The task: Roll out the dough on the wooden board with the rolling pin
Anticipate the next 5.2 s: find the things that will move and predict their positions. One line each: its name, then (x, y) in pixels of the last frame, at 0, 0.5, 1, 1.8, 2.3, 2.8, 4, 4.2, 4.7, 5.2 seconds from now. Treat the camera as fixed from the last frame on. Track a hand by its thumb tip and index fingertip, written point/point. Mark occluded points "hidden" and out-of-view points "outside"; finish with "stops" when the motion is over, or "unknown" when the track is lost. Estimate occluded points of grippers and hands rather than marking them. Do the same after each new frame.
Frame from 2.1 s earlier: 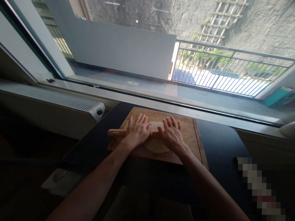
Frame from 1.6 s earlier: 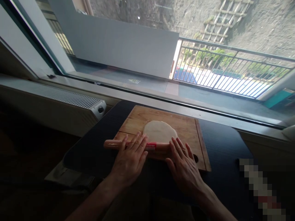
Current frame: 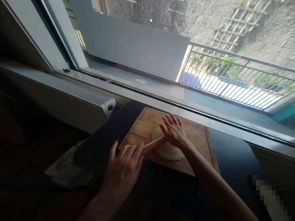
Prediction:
wooden rolling pin: (149, 147) (156, 156) (145, 148) (147, 151) (151, 151) (155, 150) (146, 138) (154, 145) (156, 145) (178, 159)
left hand: (141, 156)/(144, 143) (139, 171)/(149, 154) (132, 166)/(136, 149) (133, 173)/(137, 154) (138, 173)/(139, 155) (140, 161)/(152, 147) (138, 149)/(139, 138) (143, 157)/(147, 144) (148, 158)/(149, 147) (166, 188)/(178, 168)
right hand: (161, 125)/(163, 117) (173, 141)/(172, 129) (150, 116)/(154, 110) (153, 118)/(156, 111) (159, 122)/(161, 116) (169, 146)/(169, 133) (155, 110)/(156, 107) (167, 122)/(166, 117) (161, 119)/(162, 114) (189, 142)/(188, 131)

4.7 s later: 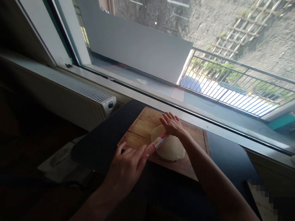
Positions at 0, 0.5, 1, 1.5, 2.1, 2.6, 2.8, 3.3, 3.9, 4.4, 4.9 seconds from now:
wooden rolling pin: (155, 145) (175, 160) (156, 146) (167, 159) (169, 161) (157, 149) (166, 158) (154, 148) (169, 158) (159, 145) (152, 130)
left hand: (147, 157)/(148, 147) (163, 189)/(175, 169) (150, 167)/(152, 149) (160, 184)/(168, 163) (161, 192)/(172, 170) (149, 174)/(156, 154) (158, 190)/(169, 169) (147, 173)/(151, 153) (155, 180)/(161, 160) (148, 151)/(151, 140) (144, 136)/(144, 128)
right hand: (161, 120)/(162, 115) (188, 144)/(187, 133) (153, 118)/(156, 113) (169, 134)/(170, 127) (170, 139)/(169, 129) (148, 125)/(152, 116) (164, 136)/(164, 127) (144, 123)/(149, 117) (182, 143)/(183, 133) (175, 140)/(176, 131) (165, 110)/(166, 110)

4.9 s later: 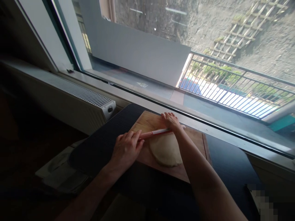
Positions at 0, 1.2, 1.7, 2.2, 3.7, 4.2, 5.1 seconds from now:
wooden rolling pin: (151, 134) (151, 141) (155, 147) (154, 145) (167, 142) (171, 150) (181, 152)
left hand: (143, 140)/(143, 132) (141, 148)/(143, 138) (144, 161)/(148, 147) (143, 149)/(146, 143) (166, 134)/(163, 127) (167, 140)/(164, 132) (184, 132)/(179, 127)
right hand: (164, 114)/(165, 114) (160, 126)/(158, 125) (163, 134)/(163, 128) (170, 123)/(170, 123) (179, 132)/(177, 131) (185, 155)/(185, 144) (194, 172)/(193, 160)

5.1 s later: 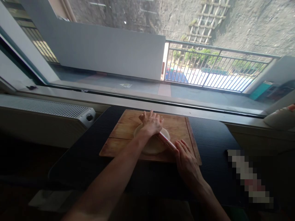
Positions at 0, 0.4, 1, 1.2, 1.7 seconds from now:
wooden rolling pin: (164, 139) (155, 141) (159, 144) (151, 147) (145, 147)
left hand: (164, 120)/(161, 117) (153, 130)/(154, 123) (164, 137)/(164, 129) (158, 141)/(159, 129) (151, 146)/(152, 131)
right hand: (176, 152)/(175, 143) (160, 178)/(154, 161) (192, 150)/(194, 141) (192, 150)/(194, 141) (190, 143)/(190, 136)

